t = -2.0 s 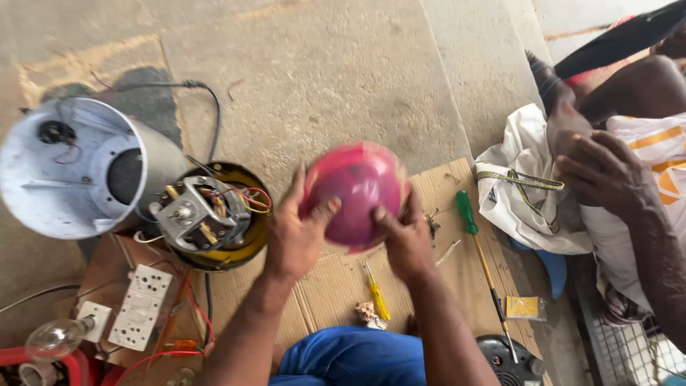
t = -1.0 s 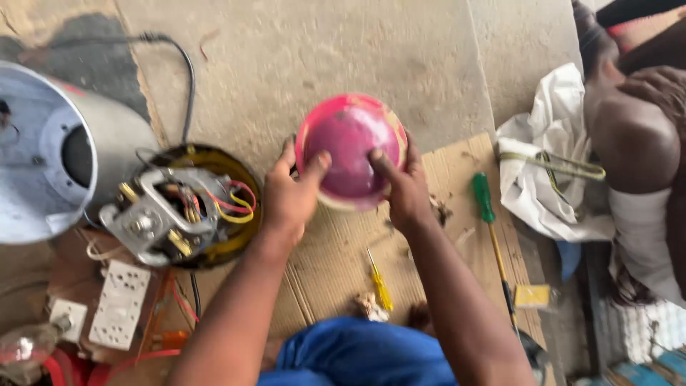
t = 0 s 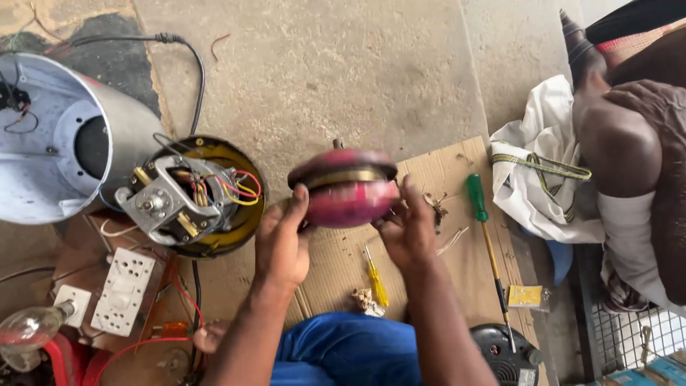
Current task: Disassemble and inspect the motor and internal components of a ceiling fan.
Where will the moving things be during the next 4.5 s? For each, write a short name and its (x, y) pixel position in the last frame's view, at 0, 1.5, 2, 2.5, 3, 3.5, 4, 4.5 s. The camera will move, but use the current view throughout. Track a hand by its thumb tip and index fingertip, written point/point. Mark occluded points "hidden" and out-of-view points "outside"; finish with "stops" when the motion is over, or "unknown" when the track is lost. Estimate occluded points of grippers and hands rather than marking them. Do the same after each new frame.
maroon fan motor cover with rotor ring: (342, 164) (324, 269) (318, 273) (311, 268) (310, 266) (304, 270) (305, 260) (304, 260)
fan stator with shaft in pink housing: (345, 200) (327, 253) (319, 277) (313, 275) (311, 278) (302, 275) (299, 268) (299, 267)
left hand: (295, 197)/(309, 197) (268, 260)/(285, 250) (278, 256)/(274, 251) (319, 284)/(311, 266) (304, 280)/(306, 265) (296, 273)/(300, 262) (317, 269)/(308, 266) (309, 277)/(297, 259)
right hand: (412, 182)/(390, 181) (370, 259)/(358, 245) (364, 271)/(365, 252) (330, 275)/(326, 273) (324, 283)/(315, 279) (332, 303)/(325, 293) (343, 266)/(339, 260) (336, 255)/(333, 243)

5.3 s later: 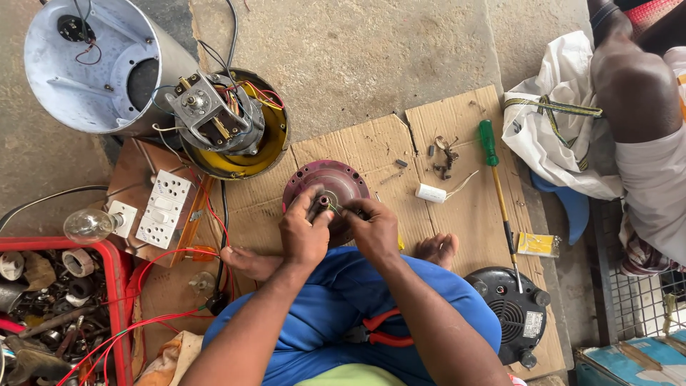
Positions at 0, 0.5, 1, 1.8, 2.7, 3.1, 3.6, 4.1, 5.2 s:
left hand: (328, 211)/(321, 186) (340, 199)/(340, 197) (336, 199)/(338, 199) (314, 209)/(316, 193) (320, 213)/(319, 192) (319, 213)/(320, 190) (325, 208)/(319, 190) (328, 212)/(321, 190) (323, 195)/(323, 191)
right hand: (345, 212)/(346, 207) (343, 211)/(343, 206) (345, 208)/(344, 203) (339, 216)/(338, 209) (340, 214)/(346, 209) (336, 206)/(332, 200) (339, 207)/(343, 202) (339, 198)/(343, 193) (338, 199)/(339, 192)

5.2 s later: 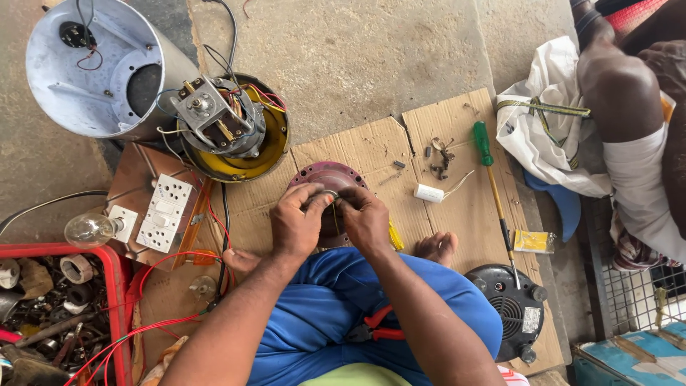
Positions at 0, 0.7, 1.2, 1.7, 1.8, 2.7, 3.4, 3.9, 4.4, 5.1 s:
left hand: (326, 195)/(326, 191) (317, 184)/(321, 189) (320, 180)/(324, 179) (346, 200)/(349, 189) (348, 199)/(347, 189) (347, 195)/(341, 187) (325, 193)/(318, 194) stops
right hand: (339, 200)/(340, 193) (328, 202)/(331, 199) (351, 203)/(348, 190) (353, 194)/(357, 197) (363, 188)/(363, 190) (356, 191)/(346, 187) (338, 212)/(334, 196) (337, 197)/(334, 184) (344, 200)/(341, 193) (333, 205)/(331, 200)

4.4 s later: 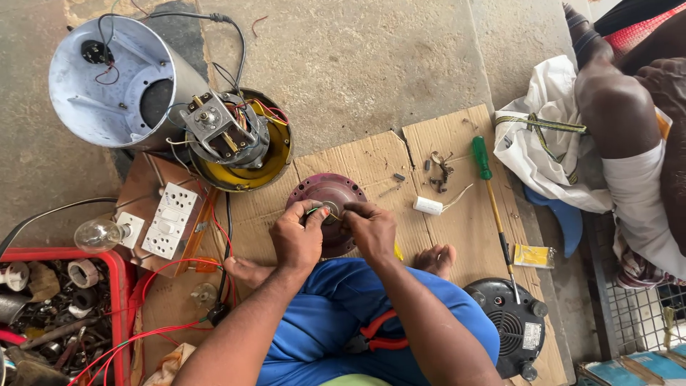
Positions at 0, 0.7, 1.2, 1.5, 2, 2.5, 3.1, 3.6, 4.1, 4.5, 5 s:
left hand: (325, 209)/(321, 206) (326, 209)/(321, 207) (326, 210)/(322, 208) (325, 210)/(319, 207) (324, 210)/(319, 208) (327, 211)/(320, 209) (327, 220)/(325, 209) (326, 219)/(324, 208) (326, 218)/(325, 208) (324, 212)/(323, 205) (314, 197)/(315, 198)
right hand: (348, 211)/(345, 205) (336, 217)/(335, 212) (338, 214)/(331, 207) (352, 211)/(354, 197) (343, 214)/(346, 206) (334, 213)/(333, 205) (339, 217)/(331, 205) (341, 213)/(337, 204) (337, 216)/(332, 209) stops

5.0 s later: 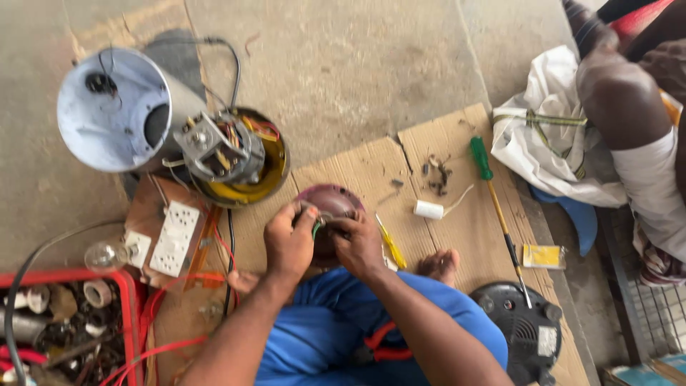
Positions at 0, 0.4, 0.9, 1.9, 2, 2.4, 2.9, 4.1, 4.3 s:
maroon fan motor cover with rotor ring: (327, 216) (326, 226) (323, 223) (385, 128) (376, 106) (340, 95) (340, 111) stops
fan stator with shaft in pink housing: (325, 225) (324, 226) (329, 220) (337, 209) (337, 209) (337, 209) (337, 209) (331, 224) (326, 224)
left hand: (310, 206)/(312, 206) (308, 213)/(284, 221) (320, 215)/(302, 213) (291, 250)/(298, 242) (293, 245)/(301, 241) (298, 235)/(307, 231) (293, 239)/(299, 238) (307, 253)/(306, 256) (303, 255)/(301, 257)
right hand: (336, 227)/(333, 217) (354, 213)/(362, 207) (353, 211)/(354, 203) (405, 131)/(404, 113) (388, 116)/(386, 98) (341, 134)/(334, 120) (378, 218)/(386, 206) (375, 218)/(363, 187) (371, 214)/(354, 183)

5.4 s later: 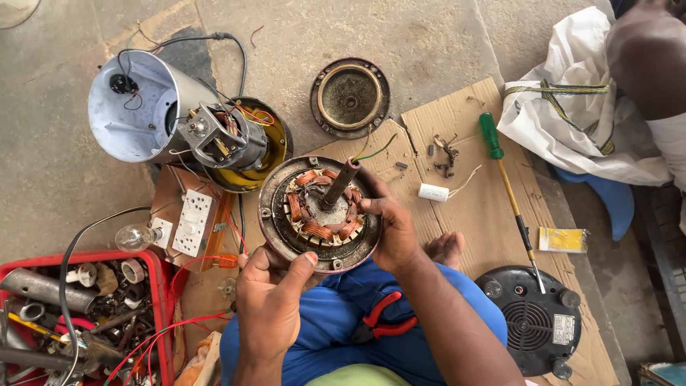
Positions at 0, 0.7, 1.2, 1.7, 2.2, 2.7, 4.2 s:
fan stator with shaft in pink housing: (322, 212) (328, 214) (329, 217) (326, 216) (312, 229) (313, 231) (319, 223)
left hand: (307, 258)/(303, 253) (346, 253)/(332, 261) (351, 257)/(336, 257) (310, 219)/(313, 204) (289, 224)/(292, 208) (307, 221)/(296, 208) (324, 207)/(289, 200)
right hand: (368, 204)/(353, 166) (374, 180)/(340, 178) (364, 189)/(338, 181) (362, 194)/(345, 182) (356, 210)/(360, 177) (351, 199)/(348, 189) (346, 201)/(345, 194)

